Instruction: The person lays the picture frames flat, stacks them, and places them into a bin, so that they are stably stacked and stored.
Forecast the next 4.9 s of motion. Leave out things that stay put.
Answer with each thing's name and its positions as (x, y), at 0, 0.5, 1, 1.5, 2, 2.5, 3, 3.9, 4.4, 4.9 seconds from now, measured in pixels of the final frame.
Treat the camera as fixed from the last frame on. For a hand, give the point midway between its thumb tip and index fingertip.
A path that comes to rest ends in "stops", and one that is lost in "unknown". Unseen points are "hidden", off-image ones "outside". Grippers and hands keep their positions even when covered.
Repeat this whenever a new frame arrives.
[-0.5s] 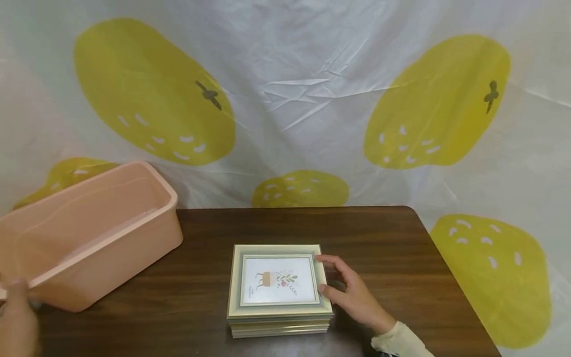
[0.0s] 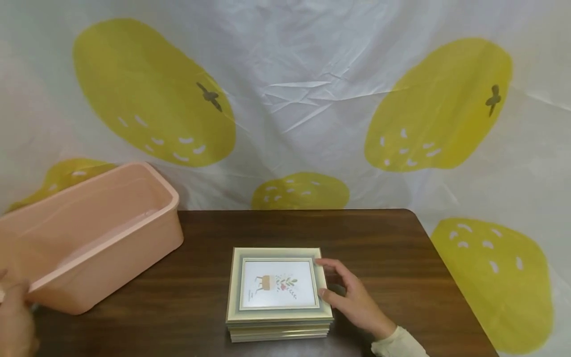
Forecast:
pink plastic bin: (89, 235) (96, 236) (111, 238) (132, 239) (160, 238) (180, 239) stops
left hand: (38, 266) (54, 271) (81, 277) (111, 278) (135, 274) (153, 272) (153, 276) (204, 304) (233, 281) (238, 273)

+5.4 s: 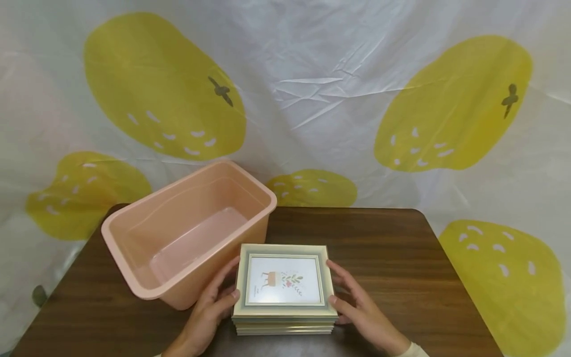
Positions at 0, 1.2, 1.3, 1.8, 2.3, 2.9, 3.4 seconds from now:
stack of cream picture frames: (285, 288) (289, 290) (289, 289) (291, 287) (297, 286) (302, 280) hidden
right hand: (329, 272) (334, 276) (334, 275) (338, 275) (343, 272) (352, 264) unknown

